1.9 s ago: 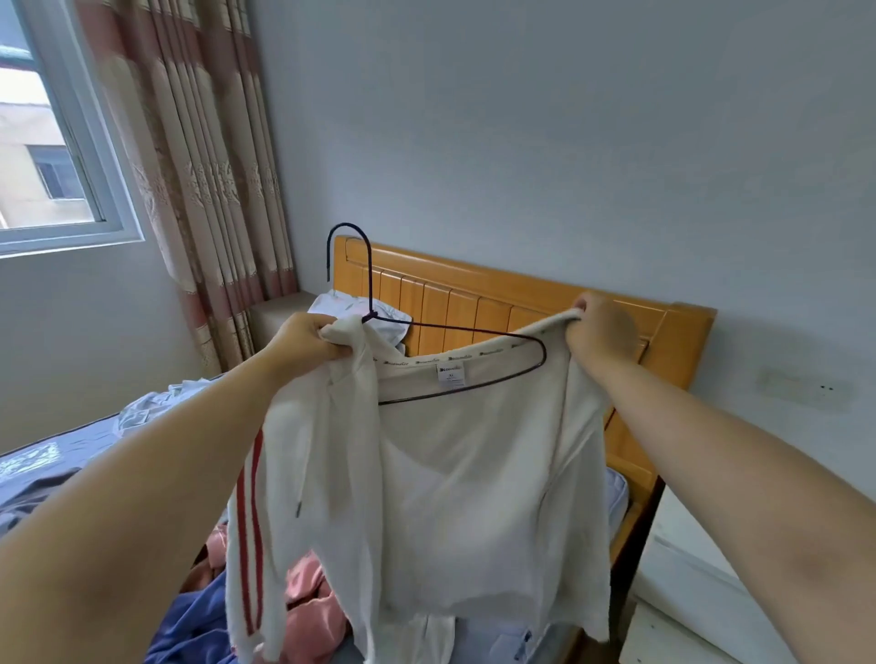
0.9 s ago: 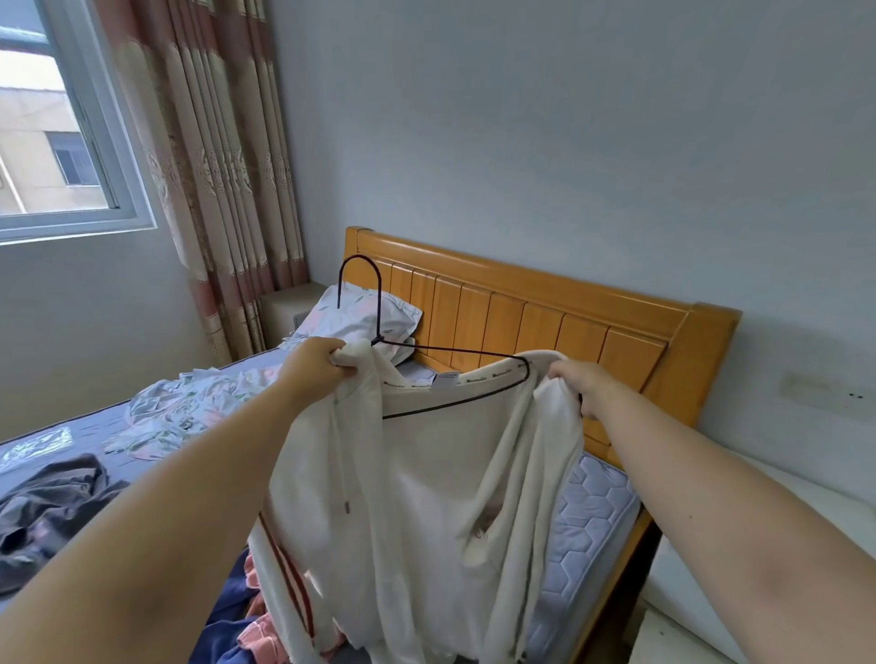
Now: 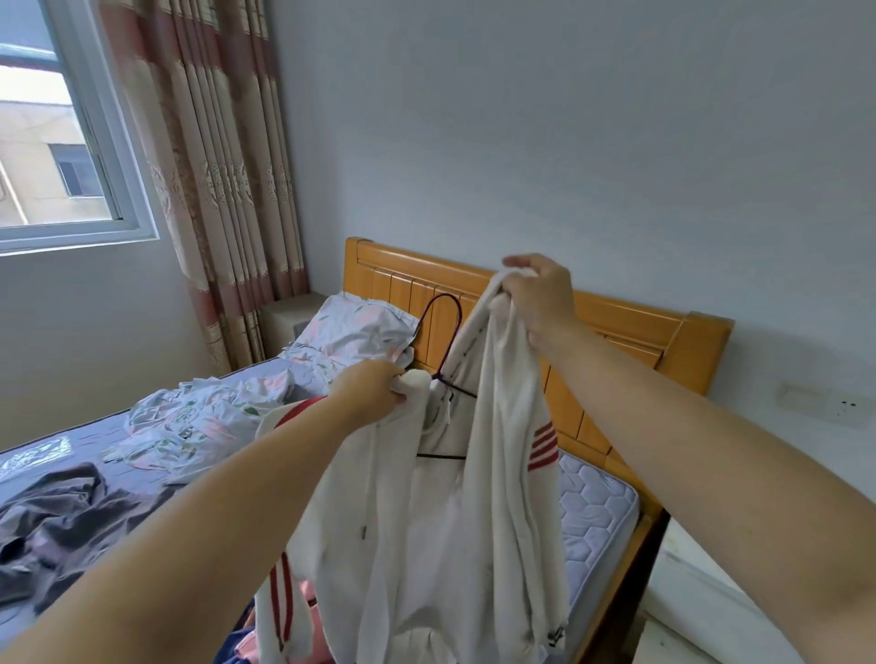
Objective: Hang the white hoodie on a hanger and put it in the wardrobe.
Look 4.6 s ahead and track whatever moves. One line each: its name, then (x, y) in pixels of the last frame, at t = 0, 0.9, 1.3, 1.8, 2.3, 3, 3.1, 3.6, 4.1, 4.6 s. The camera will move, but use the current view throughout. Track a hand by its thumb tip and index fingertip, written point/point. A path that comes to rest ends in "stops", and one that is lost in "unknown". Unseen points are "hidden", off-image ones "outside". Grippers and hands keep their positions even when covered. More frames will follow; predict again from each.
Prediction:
white hoodie with red stripes: (424, 507) (460, 504) (482, 518) (449, 496) (452, 495) (469, 506) (468, 505) (471, 471) (480, 491) (476, 491)
dark wire hanger: (437, 390) (472, 317) (464, 357) (457, 327) (453, 339) (451, 327) (450, 322) (473, 309) (500, 352) (475, 335)
left hand: (399, 388)/(396, 389) (330, 322)/(341, 319) (393, 409)/(381, 403) (378, 333)/(368, 363) (374, 339)/(364, 367) (374, 339)/(369, 364) (379, 337)/(376, 359) (398, 322)/(399, 345) (418, 342)/(412, 360) (405, 348)/(403, 373)
right hand: (513, 280)/(503, 259) (553, 337)/(542, 328) (546, 342)/(538, 333) (581, 326)/(581, 348) (547, 295)/(540, 310) (605, 332)/(595, 367) (588, 340)/(580, 355) (555, 315)/(540, 294) (572, 304)/(571, 307) (550, 336)/(530, 319)

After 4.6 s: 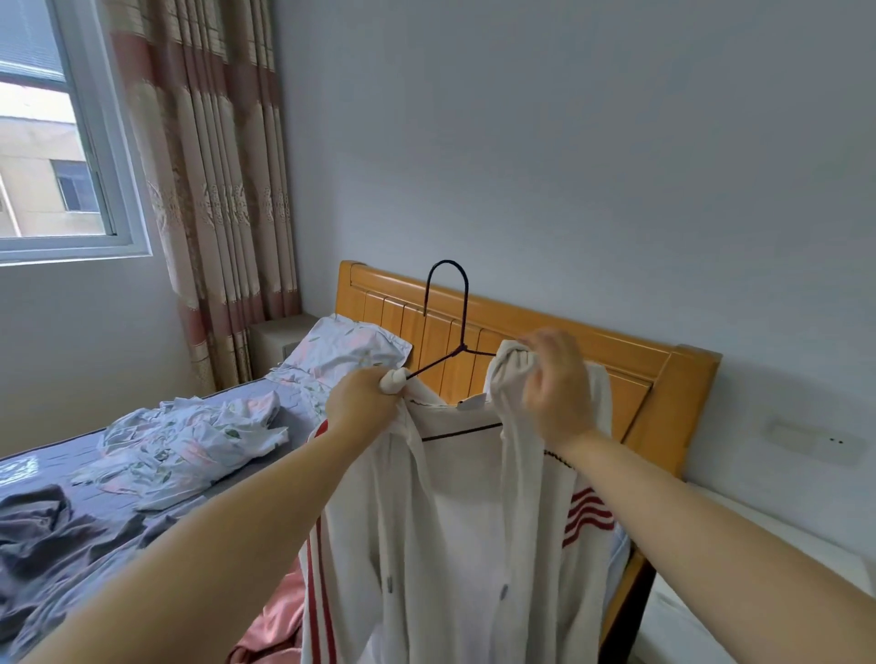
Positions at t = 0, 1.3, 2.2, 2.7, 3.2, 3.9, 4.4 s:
white hoodie with red stripes: (458, 527) (480, 529) (474, 544) (470, 555) (485, 557) (497, 560) (486, 559)
dark wire hanger: (463, 363) (500, 390) (491, 394) (481, 397) (487, 397) (508, 407) (516, 412)
left hand: (391, 374)/(387, 399) (400, 365)/(384, 368) (468, 387)/(450, 396) (463, 404)/(443, 408) (465, 403)/(443, 408) (483, 416)/(465, 413) (478, 419)/(476, 388)
right hand: (538, 366)/(517, 348) (512, 384)/(519, 415) (495, 405)/(496, 395) (504, 405)/(484, 397) (515, 402)/(513, 400) (503, 417)/(469, 410) (505, 411)/(495, 397)

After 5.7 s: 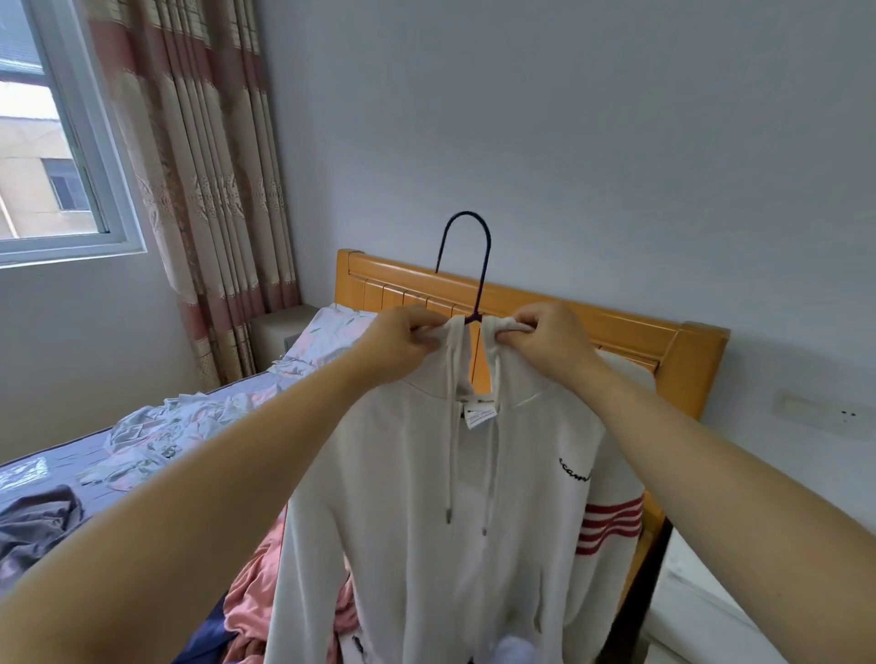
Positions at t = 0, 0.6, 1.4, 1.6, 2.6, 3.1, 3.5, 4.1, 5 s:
white hoodie with red stripes: (458, 493) (519, 478) (693, 496) (776, 566) hidden hidden hidden hidden hidden
dark wire hanger: (475, 323) (522, 289) (741, 324) (864, 375) hidden hidden hidden hidden hidden
left hand: (436, 334)/(450, 330) (465, 296)/(448, 318) (645, 331)/(632, 345) (740, 383)/(712, 383) unknown
right hand: (497, 333)/(520, 351) (557, 300)/(570, 320) (802, 366)/outside outside unknown

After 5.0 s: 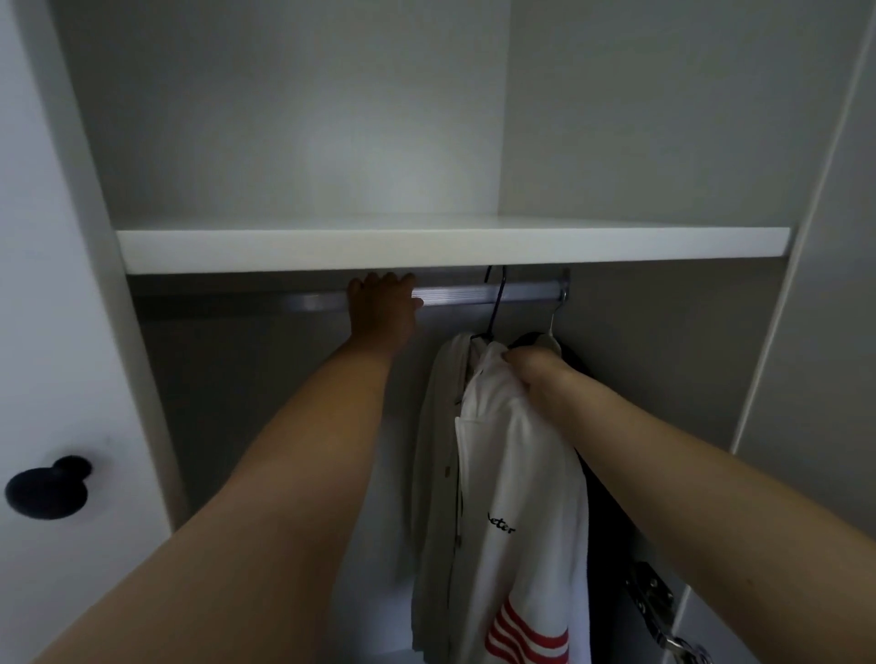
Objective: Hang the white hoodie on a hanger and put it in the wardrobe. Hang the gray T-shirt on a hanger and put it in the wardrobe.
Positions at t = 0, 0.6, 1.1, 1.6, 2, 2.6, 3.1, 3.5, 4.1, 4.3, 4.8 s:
white hoodie with red stripes: (500, 507) (496, 522) (488, 510) (514, 548) (533, 656) outside hidden hidden hidden hidden hidden
dark wire hanger: (489, 335) (487, 356) (485, 352) (493, 354) (502, 370) (502, 370) hidden hidden hidden hidden hidden
left hand: (415, 295)/(407, 281) (415, 295)/(406, 282) (417, 307)/(407, 281) (397, 390)/(394, 340) (385, 469)/(382, 404) outside unknown
right hand: (505, 355)/(505, 356) (490, 368)/(511, 381) (493, 397)/(505, 398) (493, 434)/(500, 391) (473, 480)/(470, 443) outside unknown

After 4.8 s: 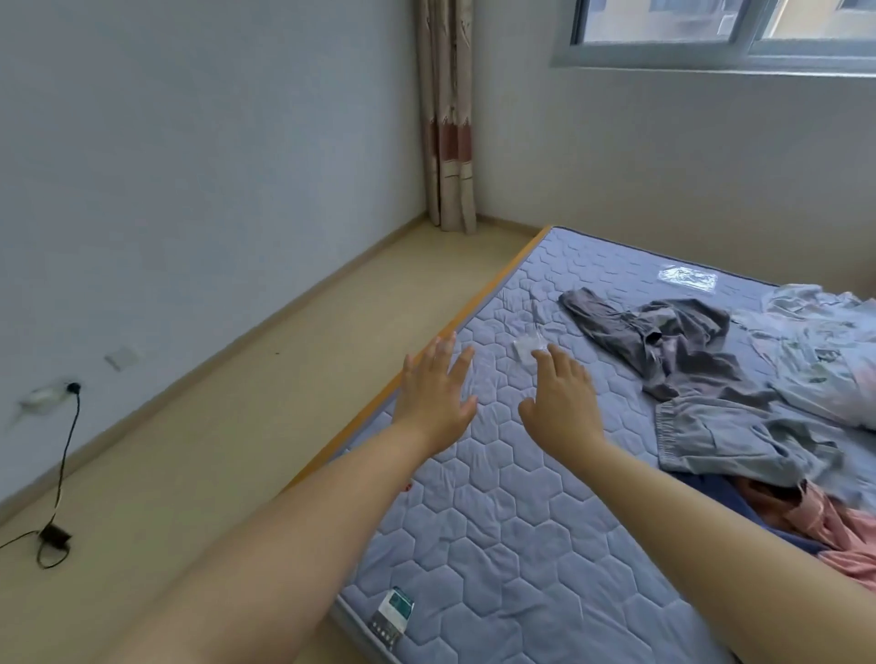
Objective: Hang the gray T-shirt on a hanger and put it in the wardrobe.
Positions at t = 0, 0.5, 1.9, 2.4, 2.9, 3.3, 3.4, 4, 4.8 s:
gray T-shirt: (660, 338) (660, 338) (660, 338) (660, 338) (660, 338) (660, 338) (660, 338) (660, 338) (620, 318)
left hand: (475, 389)/(466, 338) (422, 329)/(425, 288) (168, 255)/(176, 231) (270, 219)/(280, 199) (383, 179)/(392, 163) (470, 187)/(482, 178) (488, 197)/(500, 191) (539, 285)/(556, 281) (559, 270)/(557, 282)
right hand: (529, 393)/(538, 346) (466, 339)/(479, 301) (185, 248)/(208, 229) (277, 211)/(305, 204) (395, 182)/(412, 172) (479, 197)/(497, 195) (494, 209)/(513, 207) (543, 296)/(564, 299) (547, 282)/(545, 278)

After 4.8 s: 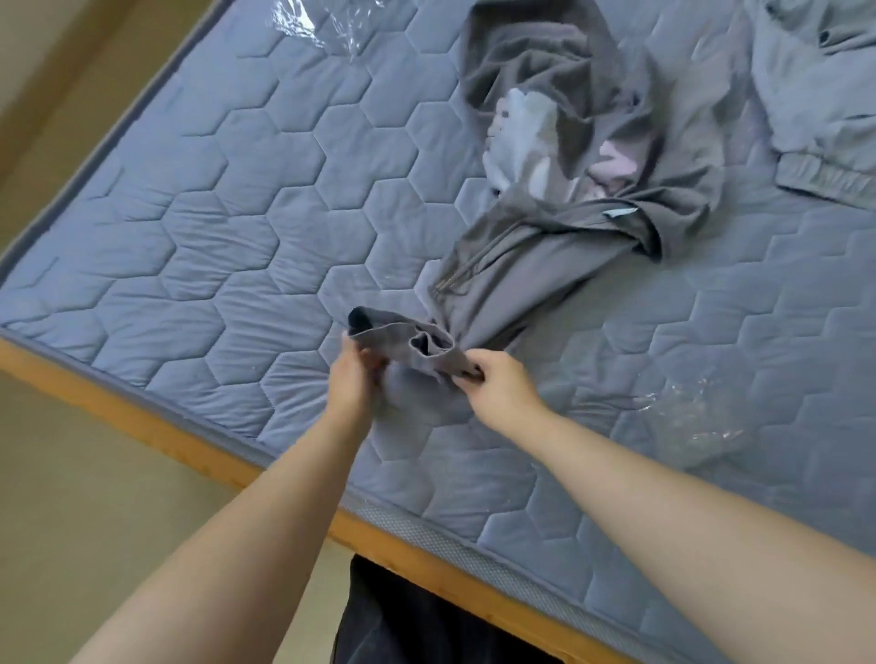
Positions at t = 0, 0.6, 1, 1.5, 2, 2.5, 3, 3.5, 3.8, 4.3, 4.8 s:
gray T-shirt: (568, 192) (555, 195) (538, 220) (459, 304) (489, 507) outside hidden outside outside outside outside
left hand: (357, 329)/(394, 338) (420, 328)/(407, 313) (440, 338)/(408, 309) (458, 416)/(430, 305) unknown
right hand: (457, 378)/(451, 386) (516, 281)/(579, 221) (518, 283)/(535, 253) (478, 412)/(473, 398) unknown

